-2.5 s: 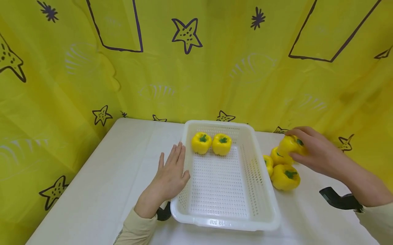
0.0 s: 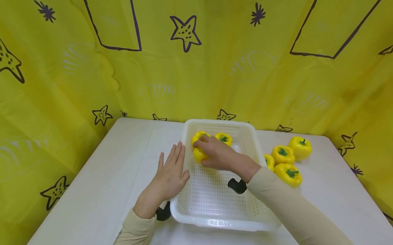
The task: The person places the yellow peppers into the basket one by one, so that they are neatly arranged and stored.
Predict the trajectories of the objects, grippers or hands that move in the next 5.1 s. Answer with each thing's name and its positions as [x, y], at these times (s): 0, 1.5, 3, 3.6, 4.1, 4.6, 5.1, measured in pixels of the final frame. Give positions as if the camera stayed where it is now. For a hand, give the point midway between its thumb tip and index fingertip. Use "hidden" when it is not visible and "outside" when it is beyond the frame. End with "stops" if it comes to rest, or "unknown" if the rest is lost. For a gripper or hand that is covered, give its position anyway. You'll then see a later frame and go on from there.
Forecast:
right hand: [201, 154] [216, 145] [281, 154] [284, 175] [284, 178] stops

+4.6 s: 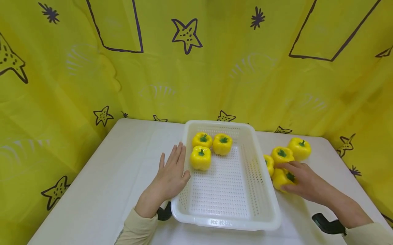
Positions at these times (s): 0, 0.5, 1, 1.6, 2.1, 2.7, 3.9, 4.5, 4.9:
yellow bell pepper: [282, 179] [283, 180] [283, 182] [285, 182] [288, 175] [284, 160] [241, 153] [228, 158] [222, 159]
right hand: [282, 179] [281, 178] [281, 184] [284, 183] [288, 176] [286, 163] [241, 155] [228, 158] [223, 161]

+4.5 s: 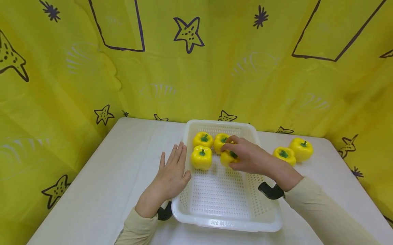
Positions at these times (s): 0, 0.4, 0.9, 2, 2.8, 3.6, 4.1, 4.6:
yellow bell pepper: [230, 159] [224, 160] stops
right hand: [230, 159] [224, 161] [219, 162] [222, 159] [247, 150] [269, 157] [262, 165] [262, 170]

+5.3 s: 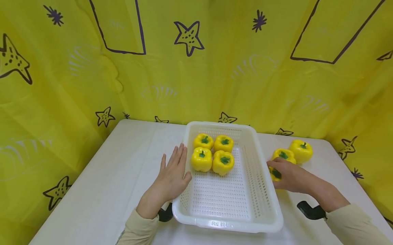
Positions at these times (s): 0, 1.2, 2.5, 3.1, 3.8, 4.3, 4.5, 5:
yellow bell pepper: [274, 174] [278, 168] [264, 155] [248, 159] [232, 164] [220, 169] [217, 172] [208, 179]
right hand: [266, 178] [276, 167] [264, 156] [248, 159] [232, 167] [220, 171] [215, 174] [206, 180]

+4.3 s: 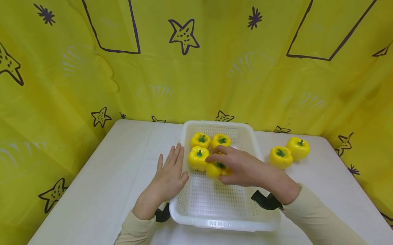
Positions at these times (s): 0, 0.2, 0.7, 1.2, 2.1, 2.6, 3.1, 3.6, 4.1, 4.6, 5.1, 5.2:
yellow bell pepper: [217, 169] [214, 172] [205, 178] [200, 181] stops
right hand: [217, 170] [212, 174] [203, 180] [198, 182] [203, 184] [202, 184] [203, 184] [211, 179] [227, 171] [240, 165] [256, 160] [259, 159]

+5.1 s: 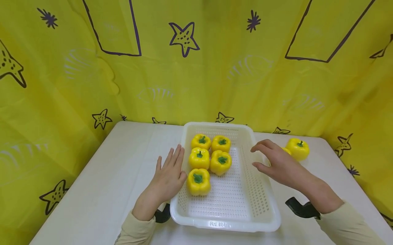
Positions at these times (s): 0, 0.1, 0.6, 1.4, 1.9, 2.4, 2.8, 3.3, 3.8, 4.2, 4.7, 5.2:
yellow bell pepper: [286, 152] [286, 152] [286, 152] [278, 158] [276, 161] [277, 169] [277, 169] [278, 169] [278, 168] [277, 168] [276, 169] [275, 164]
right hand: [256, 160] [259, 160] [272, 158] [276, 155] [276, 159] [278, 165] [279, 167] [279, 165] [280, 166] [278, 166] [278, 167] [276, 161]

